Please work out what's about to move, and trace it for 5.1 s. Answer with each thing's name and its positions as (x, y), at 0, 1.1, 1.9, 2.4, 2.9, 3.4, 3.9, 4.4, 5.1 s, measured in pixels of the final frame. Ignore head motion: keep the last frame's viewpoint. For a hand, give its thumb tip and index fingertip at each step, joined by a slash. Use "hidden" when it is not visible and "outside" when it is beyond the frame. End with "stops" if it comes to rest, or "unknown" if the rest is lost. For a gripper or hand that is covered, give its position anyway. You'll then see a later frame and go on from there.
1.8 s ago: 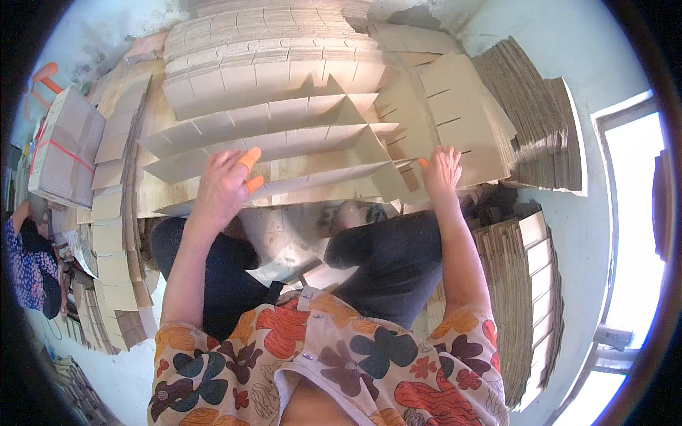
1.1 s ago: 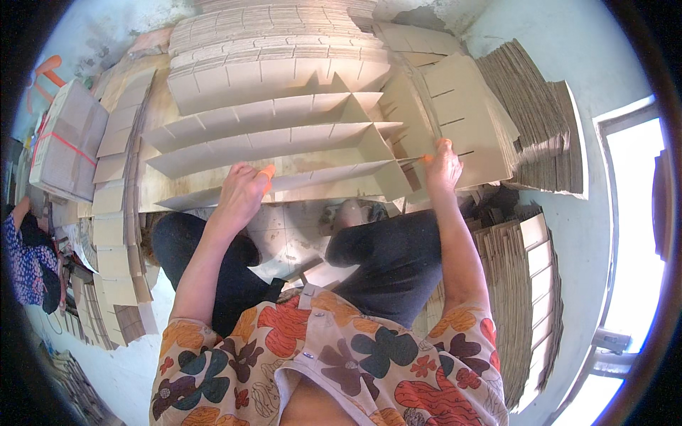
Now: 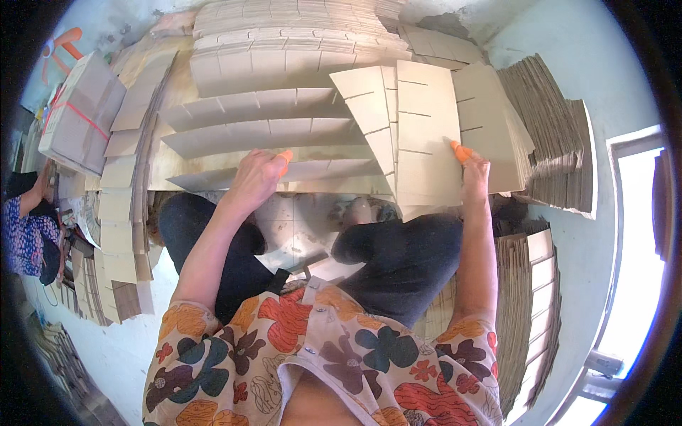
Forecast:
slotted cardboard divider grid: (282, 138) (279, 131) (276, 134) (272, 142) (272, 139) (273, 141) (273, 141) (265, 139) (261, 138)
short slotted cardboard strip: (428, 133) (410, 105) (376, 111) (369, 113) (354, 124) (346, 131) stops
short slotted cardboard strip: hidden hidden (404, 107) (404, 107) (404, 107) (417, 130) (452, 105) (308, 116) (292, 127)
left hand: (280, 168)/(287, 158) (363, 145)/(362, 140) (340, 142)/(335, 137) (312, 131)/(314, 128) (310, 128)/(313, 127) (306, 126)/(303, 111) (293, 152)/(289, 136) (295, 168)/(291, 169) (296, 163)/(293, 166)
right hand: (458, 147)/(452, 142) (456, 142)/(467, 117) (411, 131)/(417, 110) (408, 136)/(410, 116) (386, 144)/(391, 144) (439, 124)/(462, 113) (484, 115)/(486, 112) (367, 111)/(373, 84) (333, 120)/(333, 95)

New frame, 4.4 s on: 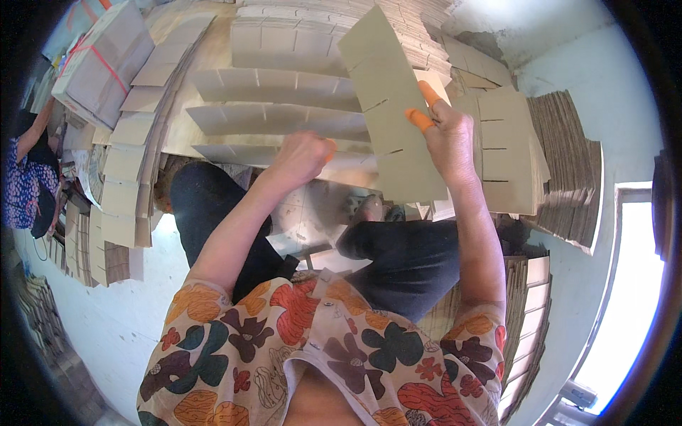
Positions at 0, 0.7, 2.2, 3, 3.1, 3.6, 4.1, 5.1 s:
short slotted cardboard strip: (392, 106) (365, 115) (354, 125) stops
short slotted cardboard strip: (437, 96) (437, 96) (453, 132) (339, 100) (334, 102) (318, 113) (320, 118) (317, 127)
short slotted cardboard strip: hidden hidden hidden (431, 129) (431, 129) (431, 129) (431, 129) (454, 140)
left hand: (325, 155)/(321, 155) (326, 150)/(323, 152) (310, 149)/(304, 135) (294, 147)/(293, 144) (294, 149)/(295, 145) (294, 144)/(293, 147) (289, 144)/(293, 144) (270, 148)/(267, 128)
right hand: (412, 113)/(422, 88) (374, 114)/(378, 90) (487, 138)/(486, 138) (367, 95)/(370, 69) (357, 99)/(358, 76) (324, 114)/(333, 103) (339, 140)/(338, 124) (473, 142)/(476, 146)

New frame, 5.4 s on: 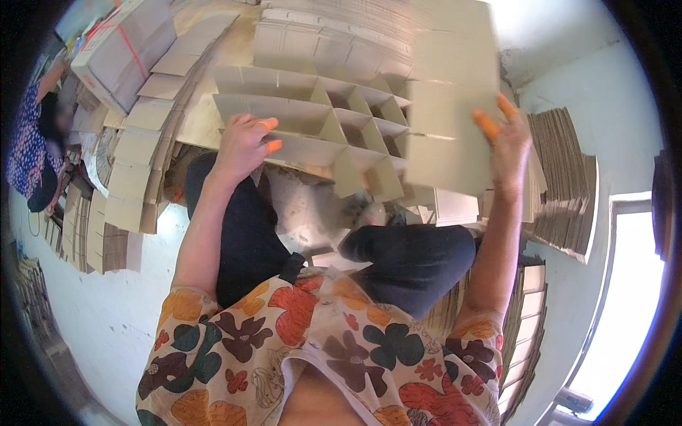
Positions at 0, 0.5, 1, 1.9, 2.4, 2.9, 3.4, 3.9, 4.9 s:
slotted cardboard divider grid: (318, 122) (290, 108) (285, 110) (322, 125) (320, 126) (274, 107) (310, 114) (314, 113) (314, 125)
short slotted cardboard strip: (452, 96) (315, 93) (308, 99) (293, 121) (293, 121) (293, 121) (293, 121) (293, 121) hidden
short slotted cardboard strip: (456, 204) (456, 204) (456, 204) (448, 153) (492, 147) (279, 82) (244, 98) (247, 107) hidden
left hand: (276, 140)/(277, 123) (274, 140)/(275, 139) (274, 138)/(276, 137) (295, 157)/(308, 113) (259, 135)/(252, 107) (248, 134)/(246, 120) (250, 135)/(249, 125) (251, 133)/(250, 122) (284, 119)/(303, 74)
right hand: (484, 109)/(486, 98) (332, 91)/(339, 60) (317, 95)/(316, 68) (464, 157)/(474, 164) (512, 155)/(512, 160) (319, 69)/(330, 43) (271, 80)/(274, 67) (254, 90)/(262, 84) (347, 120)/(363, 112)

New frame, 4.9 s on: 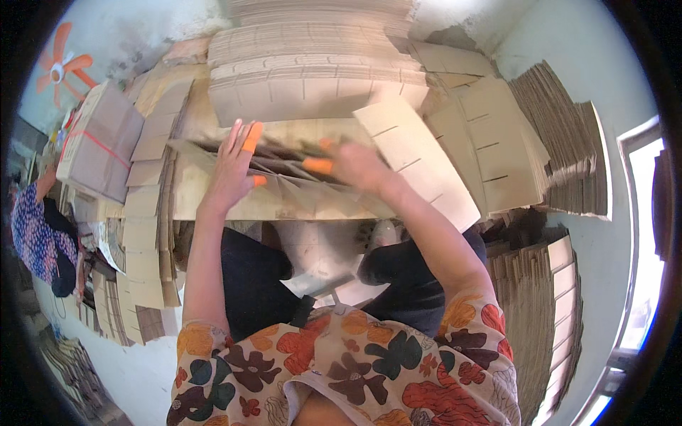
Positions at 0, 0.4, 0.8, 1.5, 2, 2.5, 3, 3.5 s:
slotted cardboard divider grid: (293, 170) (311, 175) (300, 176) (138, 162) (140, 182) stops
short slotted cardboard strip: (418, 160) (413, 172) (489, 136) (492, 110) (416, 81) (351, 78) (444, 70) (439, 72)
long slotted cardboard strip: hidden hidden hidden hidden (283, 91) (283, 91) (325, 93) (329, 108)
left hand: (260, 176)/(261, 130) (270, 163)/(277, 153) (231, 186)/(237, 172) (126, 213)/(120, 200) (197, 159)/(183, 146) (324, 84)/(322, 83) (374, 87)/(376, 79) (383, 103)/(387, 101)
right hand: (318, 161)/(334, 145) (428, 160)/(441, 146) (506, 131)/(513, 143) (516, 130)/(517, 139) (453, 87)/(454, 80) (385, 126)/(395, 86) (449, 109)/(475, 80) (444, 111)/(467, 83)

